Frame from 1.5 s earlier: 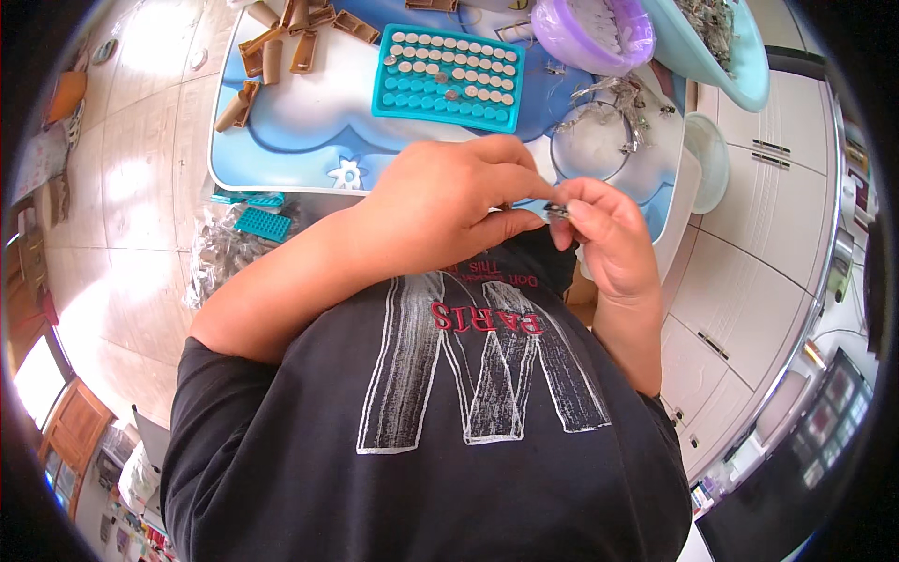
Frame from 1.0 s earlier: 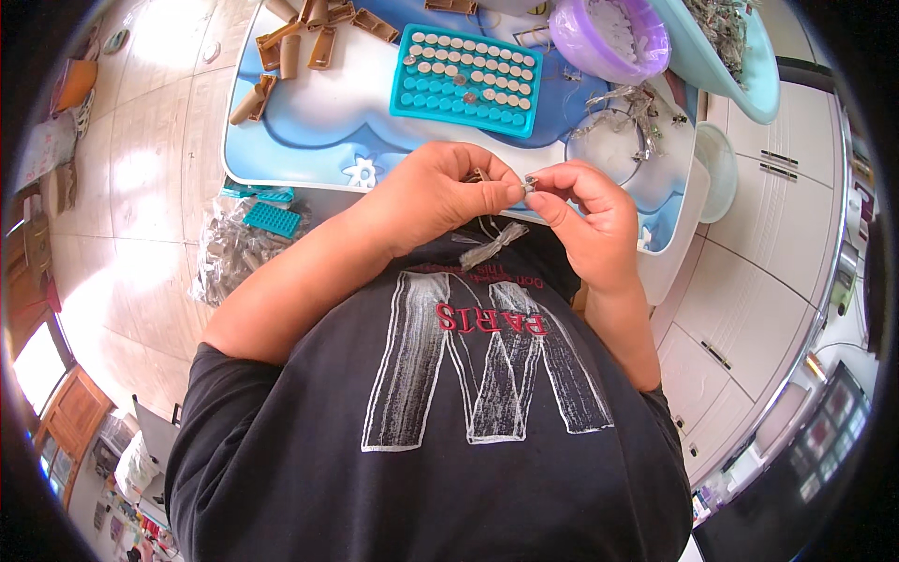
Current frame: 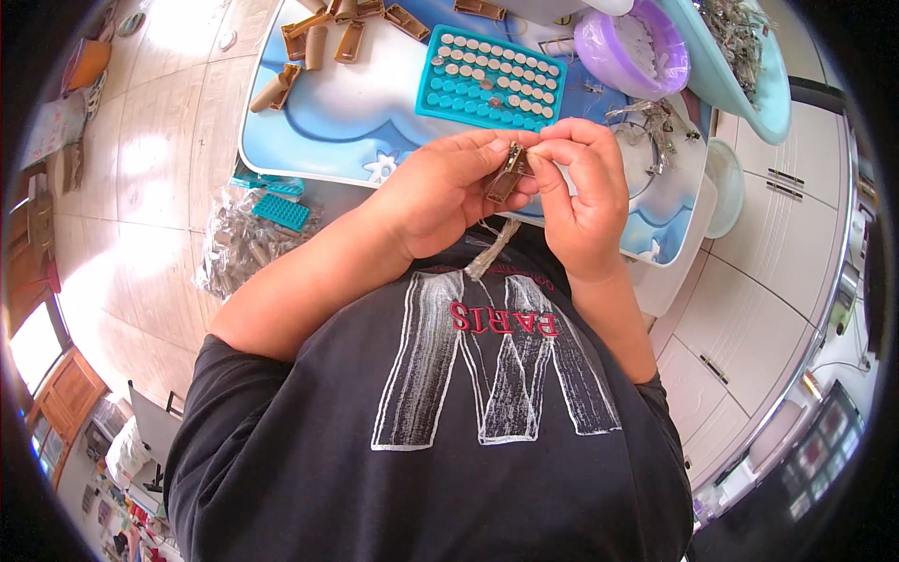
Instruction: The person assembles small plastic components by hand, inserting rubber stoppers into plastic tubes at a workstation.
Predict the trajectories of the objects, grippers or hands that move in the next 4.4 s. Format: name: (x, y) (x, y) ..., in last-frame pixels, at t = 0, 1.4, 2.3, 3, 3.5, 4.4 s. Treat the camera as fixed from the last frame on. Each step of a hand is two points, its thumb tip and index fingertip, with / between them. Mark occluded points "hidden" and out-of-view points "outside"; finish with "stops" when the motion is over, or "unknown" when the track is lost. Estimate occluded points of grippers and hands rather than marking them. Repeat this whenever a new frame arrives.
brown plastic battery housing half: (506, 174) (495, 145) (490, 160) (459, 137) (465, 137) (469, 135)
LED module with bundled wire: (490, 250) (502, 229) (473, 226) (451, 205) stops
left hand: (500, 137)/(538, 142) (483, 114)/(500, 106) (489, 136)/(504, 128) (452, 116)/(471, 112) stops
right hand: (535, 158)/(544, 154) (503, 185)/(521, 177) (506, 166)/(511, 148) (499, 114)/(510, 107) (502, 107)/(509, 96) (493, 111)/(508, 105)

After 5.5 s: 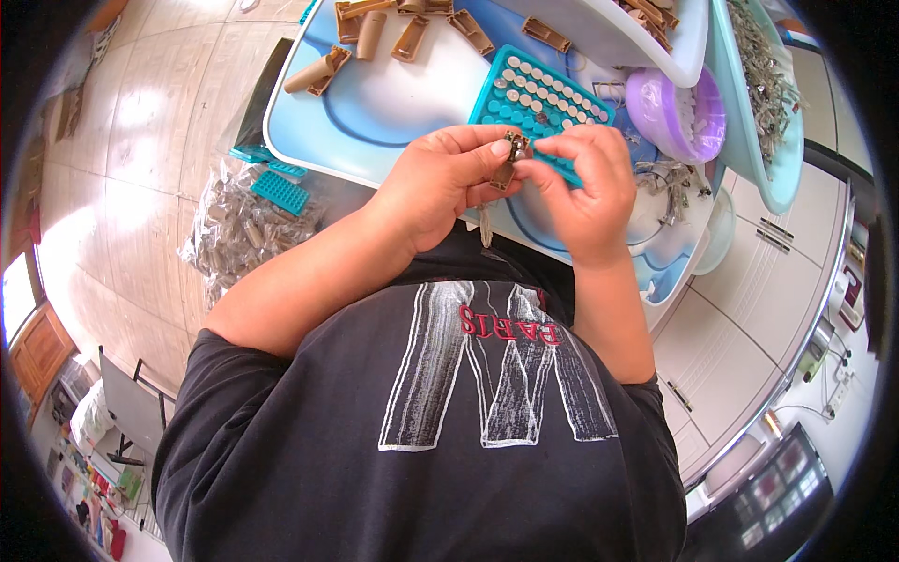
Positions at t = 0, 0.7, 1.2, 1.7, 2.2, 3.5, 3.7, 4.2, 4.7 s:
brown plastic battery housing half: (507, 162) (538, 202) (570, 291) (573, 311) (523, 249) (492, 166) (478, 157) (458, 157) (501, 163)
LED module with bundled wire: (486, 228) (513, 271) (532, 346) (532, 357) (500, 311) (479, 221) (463, 222) (456, 236) (489, 234)
brown plastic half-tube cover: (410, 39) (410, 39) (410, 39) (410, 39) (410, 39) (410, 39) (410, 39) (411, 51) (554, 152)
silver button cell battery: (518, 153) (551, 197) hidden hidden hidden hidden hidden hidden hidden
left hand: (500, 143)/(517, 138) (536, 182)/(555, 179) (579, 276)/(594, 269) (585, 301)/(598, 289) (534, 230)/(544, 228) (494, 130)/(510, 129) (476, 125)/(498, 133) (456, 124)/(477, 130) (502, 126)/(516, 135)
right hand: (534, 152)/(551, 146) (551, 209)/(569, 208) (600, 293)/(615, 298) (593, 321)/(604, 322) (589, 210)/(599, 201) (513, 150)/(523, 146) (504, 131)/(508, 117) (440, 51)/(428, 41) (554, 166)/(576, 107)

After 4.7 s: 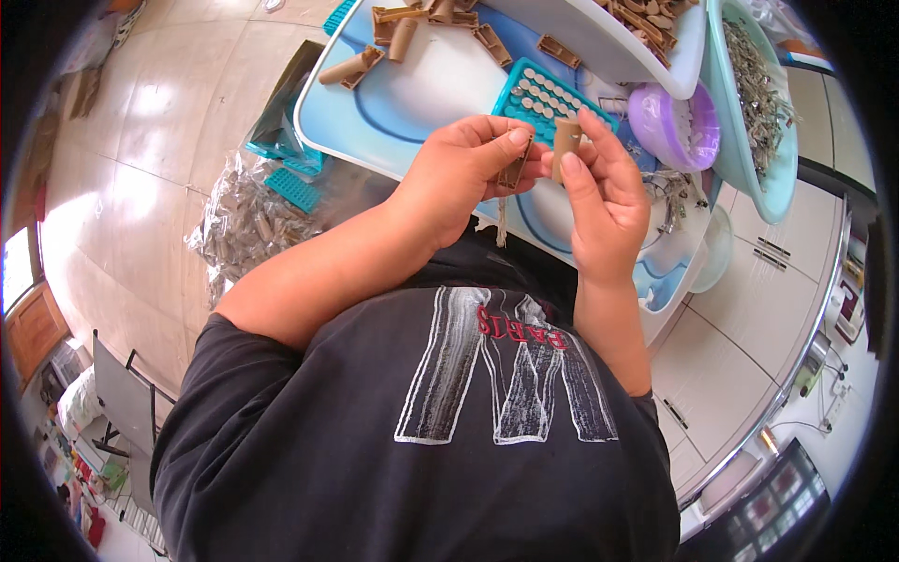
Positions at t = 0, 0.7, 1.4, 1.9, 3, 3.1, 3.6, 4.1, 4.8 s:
brown plastic battery housing half: (515, 160) (545, 182) (547, 183) (571, 194) (561, 170) (564, 170) (538, 147) (545, 182) (550, 182)
LED module with bundled wire: (501, 226) (521, 247) (525, 244) hidden (558, 217) (559, 217) (537, 222) (507, 244) (512, 246)
brown plastic half-tube cover: (565, 149) (565, 189) (555, 184) (576, 193) (565, 169) (568, 168) (541, 146) (549, 182) (553, 183)
left hand: (518, 126)/(530, 136) (545, 134)/(571, 156) (547, 137)/(575, 160) (557, 210)/(570, 125) (565, 167)/(571, 139) (568, 168)/(574, 140) (529, 120)/(541, 133) (548, 149)/(568, 155) (551, 153)/(568, 162)
right hand: (565, 162)/(585, 111) (544, 225)/(586, 164) (532, 217)/(572, 162) (569, 198)/(570, 173) (563, 187)/(572, 189) (565, 189)/(570, 190) (623, 181)/(595, 173) (682, 110)/(684, 102) (706, 120)/(706, 119)

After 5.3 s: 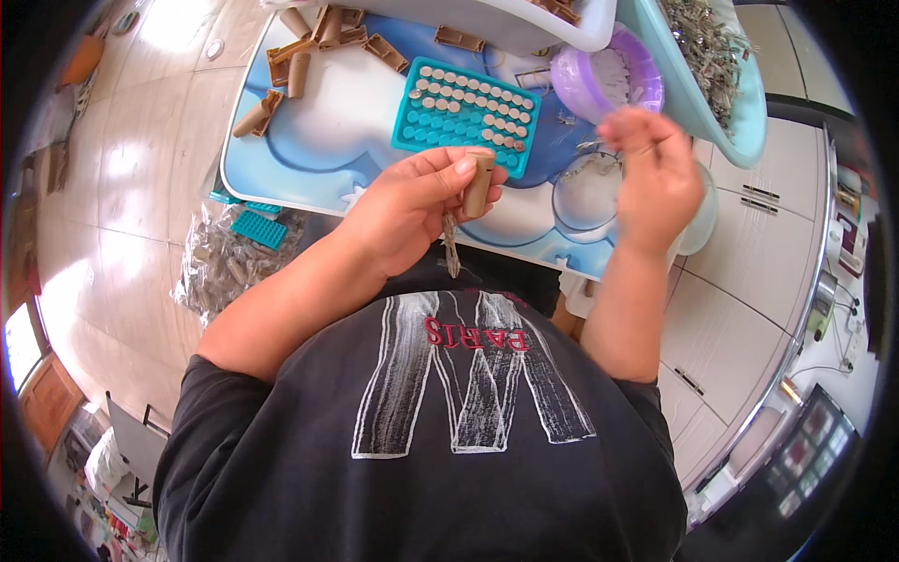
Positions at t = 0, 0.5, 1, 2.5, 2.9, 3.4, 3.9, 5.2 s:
brown plastic battery housing half: (476, 187) (478, 192) (480, 195) (717, 272) hidden hidden hidden hidden
brown plastic half-tube cover: (479, 187) (481, 192) (483, 195) (717, 272) hidden hidden hidden hidden
brown plastic battery housing half: (386, 53) (386, 53) (386, 53) (385, 61) (373, 57) (469, 303) (490, 209) (461, 205)
LED module with bundled wire: hidden hidden hidden hidden hidden (579, 172) (485, 275) (474, 209)
small clear plastic tab: (601, 132) (499, 180) (502, 184) hidden hidden hidden hidden hidden
left hand: (461, 154)/(490, 157) (480, 163)/(503, 175) (478, 173)/(503, 177) (356, 60)/(382, 46) (352, 71)/(364, 58) (454, 316)/(473, 292) (475, 176)/(511, 190) (459, 163)/(479, 164)
right hand: (614, 116)/(617, 115) (507, 185)/(517, 179) (513, 192)/(519, 184) (729, 281)/(714, 273) (666, 266)/(665, 265) (585, 182)/(588, 166) (489, 283)/(496, 265) (483, 199)/(498, 199)

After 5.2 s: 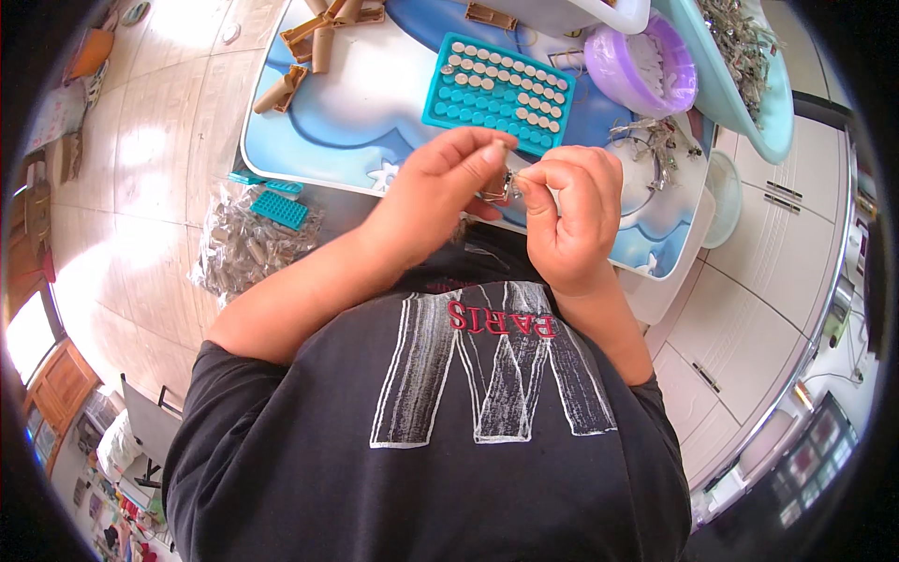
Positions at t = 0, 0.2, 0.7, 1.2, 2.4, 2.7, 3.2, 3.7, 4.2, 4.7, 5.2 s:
brown plastic battery housing half: (493, 184) (506, 190) (509, 181) (502, 183) (482, 149) (474, 145) (469, 138) (474, 150) stops
LED module with bundled wire: (508, 188) (514, 258) (508, 251) (507, 251) hidden hidden (478, 190) (486, 212) (497, 213) stops
silver button cell battery: hidden hidden hidden hidden hidden hidden hidden hidden hidden (544, 108) (525, 127)
left hand: (493, 141)/(512, 144) (516, 167)/(530, 168) (501, 151)/(534, 149) (501, 157)/(522, 156) (470, 124)/(486, 122) (466, 123)/(483, 123) (453, 109)/(478, 108) (463, 118)/(490, 120) (475, 131)/(496, 127) (472, 129)/(493, 126) (470, 123)/(491, 127)
right hand: (518, 178)/(534, 179) (523, 171)/(537, 174) (527, 160)/(542, 165) (521, 162)/(532, 160) (492, 189)/(492, 175) (484, 189)/(482, 171) (488, 191)/(488, 155) (531, 123)/(534, 110) (503, 150)/(515, 139) (541, 130)/(545, 114) (529, 135)/(538, 128)

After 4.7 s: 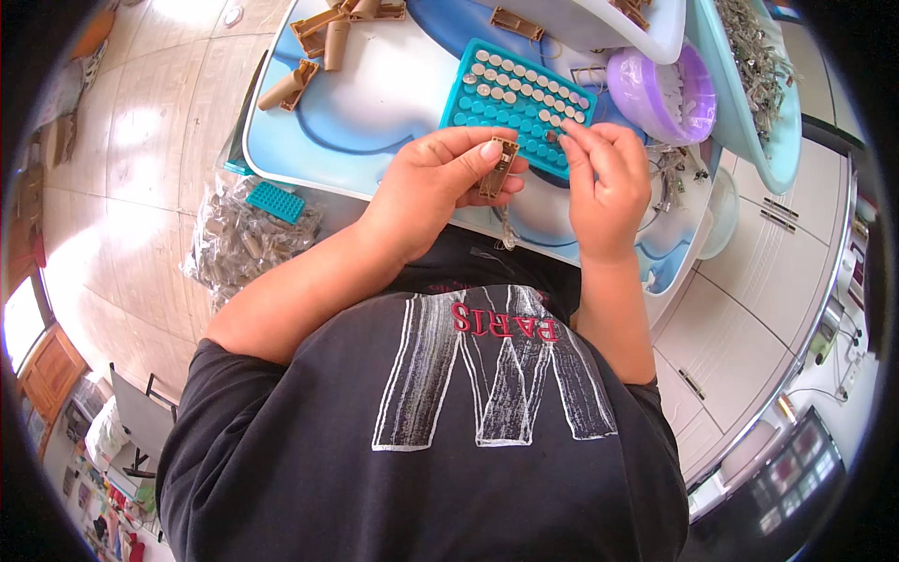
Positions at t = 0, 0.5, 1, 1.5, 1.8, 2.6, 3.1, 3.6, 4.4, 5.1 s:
brown plastic battery housing half: (497, 166) (496, 163) (498, 168) (498, 164) (499, 164) (498, 166) (489, 169) (451, 161) (457, 164) (462, 167)
LED module with bundled wire: (507, 233) (509, 230) (504, 218) (505, 229) (509, 222) (509, 221) (500, 232) (465, 235) (461, 244) (462, 243)
brown plastic half-tube cover: (278, 93) (278, 93) (278, 93) (278, 93) (278, 93) (278, 93) (278, 93) (278, 93) (283, 95) (368, 68)
silver button cell battery: (565, 125) (544, 143) (512, 152) (508, 151) (508, 151) hidden hidden hidden hidden hidden
left hand: (491, 142)/(510, 138) (490, 135)/(508, 139) (497, 146)/(512, 147) (491, 140)/(509, 142) (492, 138)/(511, 140) (496, 141)/(513, 144) (497, 147)/(511, 149) (450, 138)/(472, 146) (472, 161)/(487, 168) (466, 150)/(486, 163)
right hand: (559, 147)/(566, 131) (546, 151)/(556, 146) (519, 160)/(535, 158) (559, 133)/(567, 120) (555, 128)/(566, 126) (516, 155)/(531, 152) (511, 159)/(516, 155) (442, 41)/(433, 12) (317, 97)/(304, 89) (393, 68)/(379, 34)

